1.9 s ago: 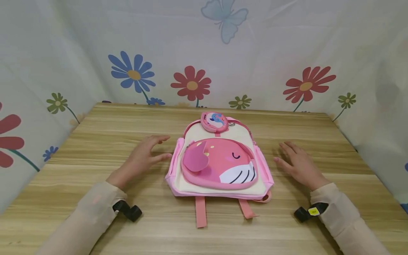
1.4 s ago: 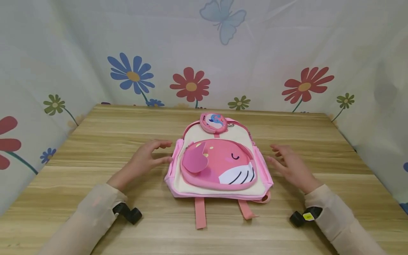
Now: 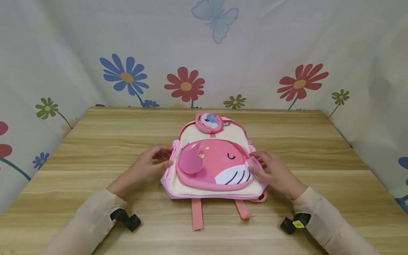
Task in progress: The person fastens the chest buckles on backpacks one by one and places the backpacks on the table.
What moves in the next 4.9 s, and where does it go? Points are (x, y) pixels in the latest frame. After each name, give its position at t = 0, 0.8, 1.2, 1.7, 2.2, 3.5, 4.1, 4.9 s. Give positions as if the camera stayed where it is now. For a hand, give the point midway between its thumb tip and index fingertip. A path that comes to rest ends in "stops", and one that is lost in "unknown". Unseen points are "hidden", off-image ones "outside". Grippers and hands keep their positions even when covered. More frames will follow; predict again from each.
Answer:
pink and cream whale backpack: (214, 161) (214, 157) (213, 154) (209, 152) (203, 150) (194, 146) (191, 144) (191, 142)
left hand: (171, 155) (171, 148) (171, 144) (169, 136) (164, 129) (162, 111) (165, 106) (178, 101)
right hand: (244, 162) (244, 160) (243, 159) (240, 158) (233, 157) (220, 157) (213, 158) (208, 160)

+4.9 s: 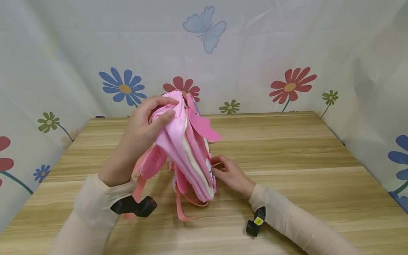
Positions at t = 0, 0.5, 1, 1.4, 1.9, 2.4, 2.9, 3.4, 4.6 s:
pink and cream whale backpack: (187, 147) (191, 147) (195, 146) (199, 145) (202, 145) (208, 144) (209, 144) (211, 145) (215, 142)
left hand: (173, 109) (180, 113) (188, 112) (195, 108) (198, 109) (202, 102) (193, 94) (192, 96) (178, 134)
right hand: (205, 164) (210, 164) (225, 142) (232, 109) (232, 91) (205, 93) (194, 102) (197, 106) (209, 103)

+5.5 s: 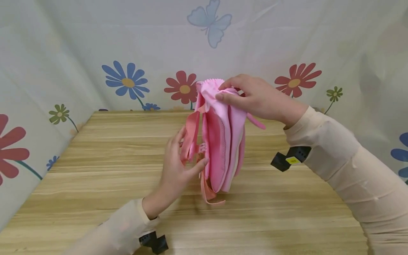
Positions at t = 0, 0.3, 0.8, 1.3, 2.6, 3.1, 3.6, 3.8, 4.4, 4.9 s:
pink and cream whale backpack: (221, 136) (221, 135) (223, 136) (228, 137) (241, 136) (235, 139) (231, 144) (230, 147) (227, 151) (226, 152)
left hand: (193, 142) (207, 148) (217, 152) (220, 152) (223, 153) (218, 159) (216, 161) stops
right hand: (215, 97) (215, 97) (217, 97) (227, 92) (258, 104) (258, 120) (262, 133) (263, 138) (261, 151) (263, 152)

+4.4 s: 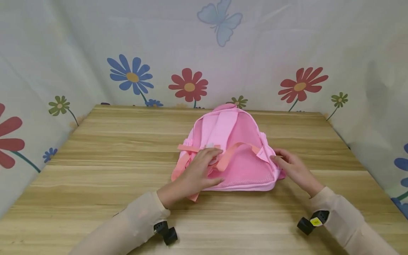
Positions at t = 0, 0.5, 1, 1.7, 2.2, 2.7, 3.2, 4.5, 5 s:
left hand: (219, 164) (220, 164) (215, 155) (206, 151) (206, 155) (206, 155) (206, 156) (220, 157) (216, 157)
right hand: (265, 153) (266, 154) (266, 145) (235, 142) (217, 145) (210, 146) (215, 138) (228, 145) (227, 151)

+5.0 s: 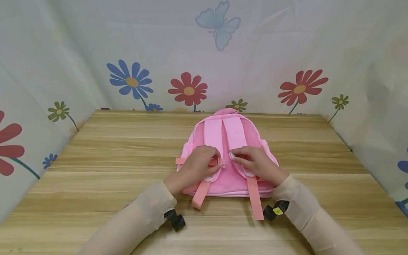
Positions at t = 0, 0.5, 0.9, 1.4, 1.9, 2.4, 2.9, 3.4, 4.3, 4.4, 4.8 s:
right hand: (226, 156) (226, 159) (224, 161) (223, 161) (223, 161) (224, 162) (222, 164) (221, 165) stops

